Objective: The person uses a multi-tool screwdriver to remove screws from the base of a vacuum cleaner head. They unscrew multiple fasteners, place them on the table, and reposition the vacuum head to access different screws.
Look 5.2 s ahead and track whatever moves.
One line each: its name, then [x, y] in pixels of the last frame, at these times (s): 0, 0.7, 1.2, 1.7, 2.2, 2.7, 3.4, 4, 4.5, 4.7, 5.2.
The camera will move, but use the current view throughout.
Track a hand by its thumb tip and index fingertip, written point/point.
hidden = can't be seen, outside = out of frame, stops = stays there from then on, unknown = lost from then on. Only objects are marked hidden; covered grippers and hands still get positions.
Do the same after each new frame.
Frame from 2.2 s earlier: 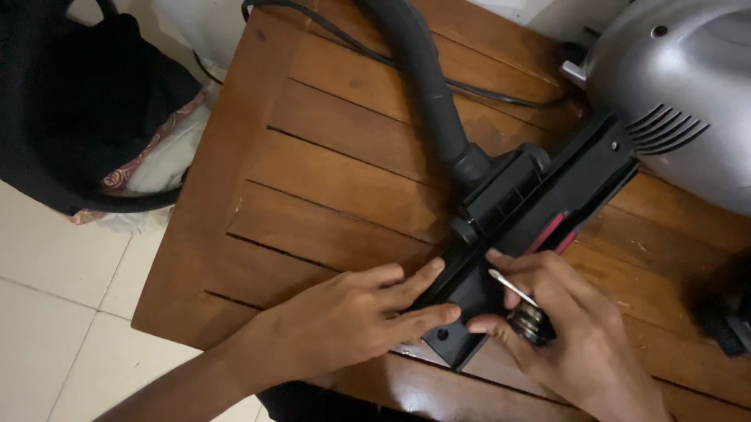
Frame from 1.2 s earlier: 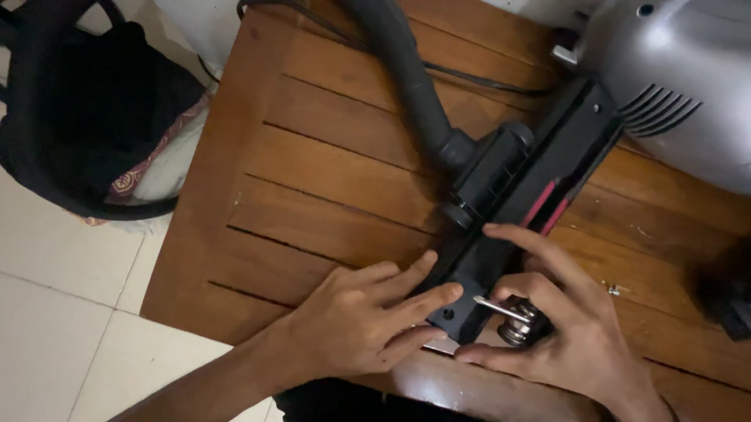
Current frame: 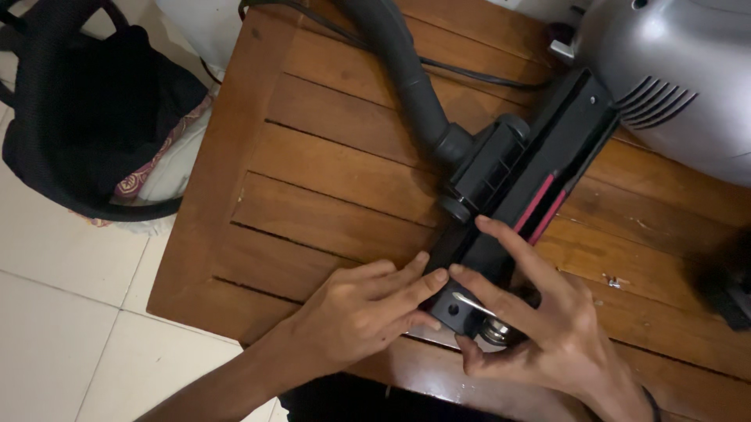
black vacuum floor head with hose: [520, 199] [526, 202] [528, 204] [523, 207] [515, 208] [508, 201] [515, 205] [453, 187] [464, 183] [465, 183] [473, 180]
folding multi-tool screwdriver: [500, 325] [510, 324] [514, 323] [503, 330] [493, 326] [485, 316] [505, 328] [442, 289] [451, 279] [452, 277] [468, 267]
left hand: [434, 326]/[440, 268] [438, 330]/[445, 271] [440, 328]/[446, 274] [429, 333]/[441, 275] [430, 333]/[433, 282] [415, 300]/[411, 283] [424, 310]/[422, 285] [367, 257]/[377, 238] [375, 242]/[392, 227] [378, 250]/[391, 223] [401, 234]/[410, 216]
right hand: [470, 331]/[460, 274] [483, 333]/[469, 271] [483, 335]/[466, 273] [458, 344]/[453, 285] [448, 350]/[467, 283] [440, 334]/[461, 272] [464, 321]/[461, 272] [412, 290]/[403, 243] [419, 278]/[416, 234] [422, 280]/[413, 234] [430, 270]/[421, 225]

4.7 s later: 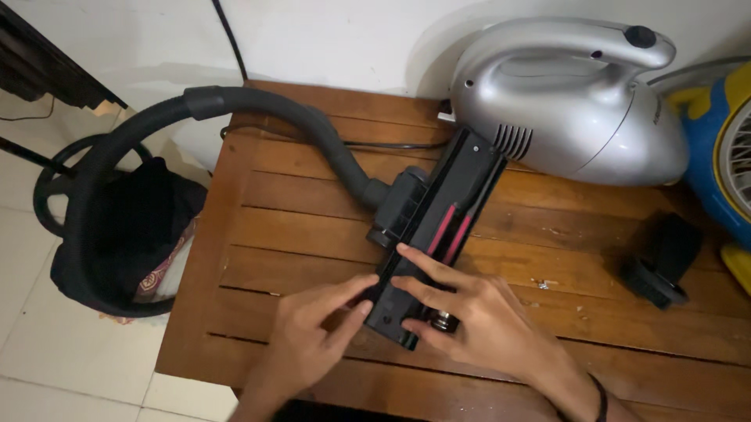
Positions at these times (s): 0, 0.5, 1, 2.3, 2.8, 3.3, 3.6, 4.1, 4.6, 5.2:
black vacuum floor head with hose: [433, 230] [437, 226] [436, 227] [447, 244] [427, 243] [445, 231] [454, 231] stops
folding multi-tool screwdriver: [442, 319] [453, 306] [458, 311] [730, 347] [582, 314] [538, 298] [553, 302] [559, 314] [533, 313] [544, 321]
left hand: [366, 304]/[371, 276] [381, 284]/[385, 266] [396, 327]/[392, 282] [408, 368]/[396, 338] [390, 359]/[375, 326] [412, 340]/[402, 310] [423, 341]/[413, 313] [408, 341]/[405, 316] [401, 338]/[403, 318] [417, 351]/[409, 322]
right hand: [416, 328]/[398, 284] [420, 316]/[401, 274] [423, 320]/[405, 276] [670, 334]/[697, 310] [545, 323]/[556, 310] [521, 298]/[519, 286] [524, 303]/[526, 286] [528, 316]/[525, 292] [509, 313]/[506, 293] [520, 316]/[520, 303]

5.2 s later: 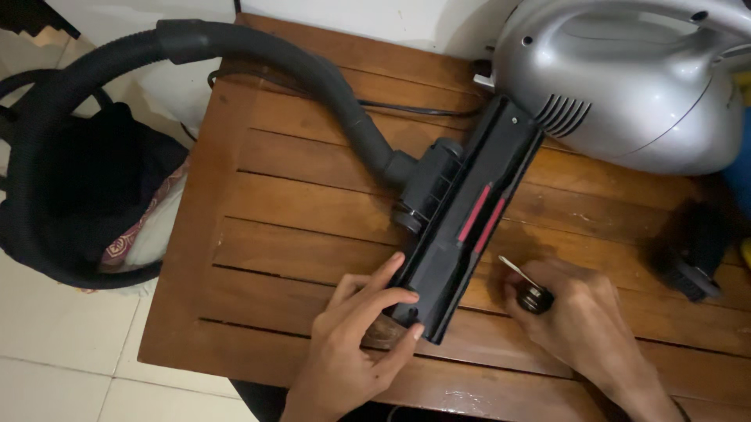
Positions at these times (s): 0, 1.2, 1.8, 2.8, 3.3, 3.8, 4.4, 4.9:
black vacuum floor head with hose: [464, 213] [474, 209] [473, 209] [470, 210] [466, 202] [449, 198] [445, 194] [442, 193]
folding multi-tool screwdriver: [535, 299] [489, 314] [466, 315] [446, 295] [443, 276] [549, 274] [541, 304] [531, 296]
left hand: [415, 327]/[409, 299] [420, 315]/[405, 273] [424, 317]/[402, 272] [413, 322]/[391, 279] [403, 312]/[393, 285] [394, 297]/[406, 280] [395, 291]/[398, 266] [393, 277]/[387, 272]
right hand: [512, 293]/[514, 281] [460, 327]/[462, 309] [455, 333]/[430, 296] [428, 316]/[398, 280] [416, 309]/[404, 274] [519, 251]/[549, 240] [504, 301]/[533, 284] [493, 300]/[518, 276]

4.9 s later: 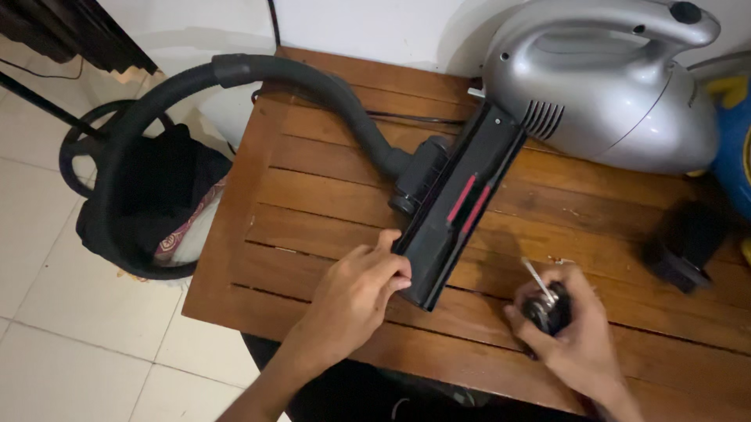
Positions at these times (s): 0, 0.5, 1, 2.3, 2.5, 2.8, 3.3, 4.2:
black vacuum floor head with hose: [453, 202] [463, 202] [469, 210] [458, 202] [461, 203] [469, 205] [484, 221] [490, 229]
folding multi-tool screwdriver: [547, 309] [469, 271] [490, 291] [466, 279] [453, 273] [454, 276] [494, 305] [482, 305]
left hand: [406, 280]/[400, 275] [405, 283]/[401, 273] [408, 307]/[403, 295] [386, 285]/[385, 277] [404, 310]/[402, 294] [406, 299]/[405, 280] [445, 339]/[444, 324] [417, 336]/[432, 322]
right hand: [508, 312]/[534, 289] [431, 284]/[459, 251] [453, 307]/[465, 266] [449, 305]/[447, 264] [439, 291]/[440, 257] [439, 299]/[435, 265] [474, 336]/[457, 296] [459, 329]/[443, 287]

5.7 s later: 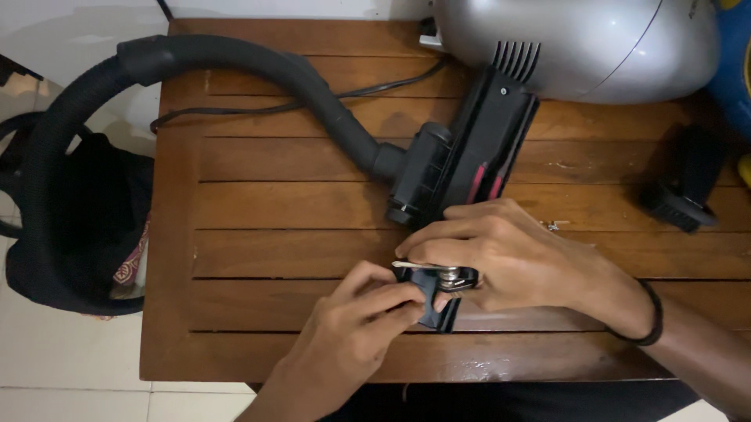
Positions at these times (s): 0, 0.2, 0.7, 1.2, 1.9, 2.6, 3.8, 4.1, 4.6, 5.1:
black vacuum floor head with hose: [461, 191] [461, 192] [462, 193] [472, 181] [384, 161] [375, 92] [359, 111] [350, 120] [469, 65] [573, 64]
folding multi-tool screwdriver: [458, 278] [457, 278] [459, 277] [473, 253] [556, 198] [497, 186] [557, 177] [584, 197] [601, 218] [621, 235]
small silver screw: hidden hidden [422, 302] [422, 302] [336, 264] [343, 185] [319, 190] [313, 204] [405, 205] [474, 161]
left hand: [402, 319]/[420, 306] [399, 321]/[417, 309] [425, 340]/[388, 294] [444, 294]/[407, 254] [358, 255]/[323, 222] [373, 185]/[334, 148] [336, 193]/[314, 157] [333, 206]/[309, 165] [421, 202]/[387, 134] [474, 165]/[480, 97]
right hand: [436, 306]/[412, 262] [435, 305]/[413, 263] [436, 301]/[414, 265] [454, 288]/[427, 240] [514, 223]/[519, 190] [484, 220]/[459, 176] [545, 162]/[510, 132] [581, 179]/[548, 144] [591, 235]/[582, 161] [609, 249]/[633, 172]

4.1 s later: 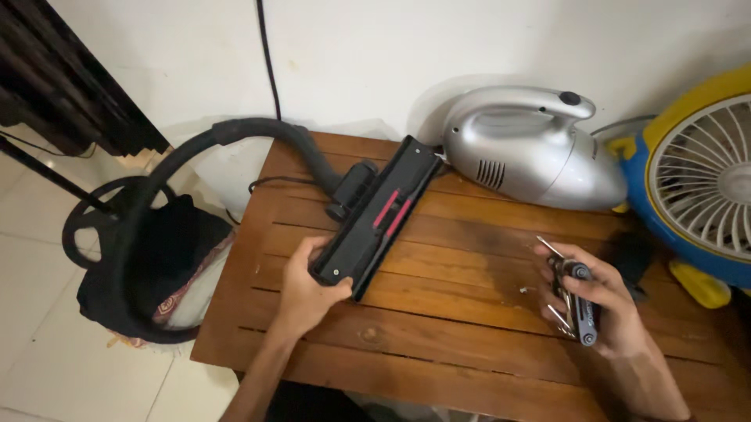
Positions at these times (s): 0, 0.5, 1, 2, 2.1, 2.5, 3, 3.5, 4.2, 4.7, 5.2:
black vacuum floor head with hose: [377, 212] [470, 179] [555, 190] [569, 205] [566, 204] [563, 205] [569, 208] [571, 210] [570, 208] [577, 209] [577, 209]
folding multi-tool screwdriver: [575, 301] [594, 325] [615, 344] [546, 327] [549, 330] [524, 321] [526, 317] [517, 321] [525, 321] [584, 333] [583, 310]
small silver screw: [336, 272] [416, 270] [479, 251] [483, 258] [481, 258] [478, 260] [481, 260] [480, 261] [490, 263] [469, 320] [469, 320]
left hand: [351, 281]/[337, 243] [427, 280]/[405, 221] [476, 261]/[482, 206] [489, 272]/[501, 211] [486, 273]/[497, 213] [477, 274]/[490, 219] [478, 277]/[496, 216] [478, 277]/[495, 216] [484, 278]/[498, 216] [484, 282]/[497, 219] [486, 285]/[498, 220]
right hand: [570, 284]/[542, 252] [584, 339]/[574, 271] [604, 356]/[620, 286] [515, 323]/[541, 285] [515, 324]/[539, 288] [506, 328]/[509, 279] [513, 332]/[499, 273] [496, 323]/[497, 272] [499, 324]/[508, 276] [552, 339]/[565, 292] [552, 328]/[556, 285]

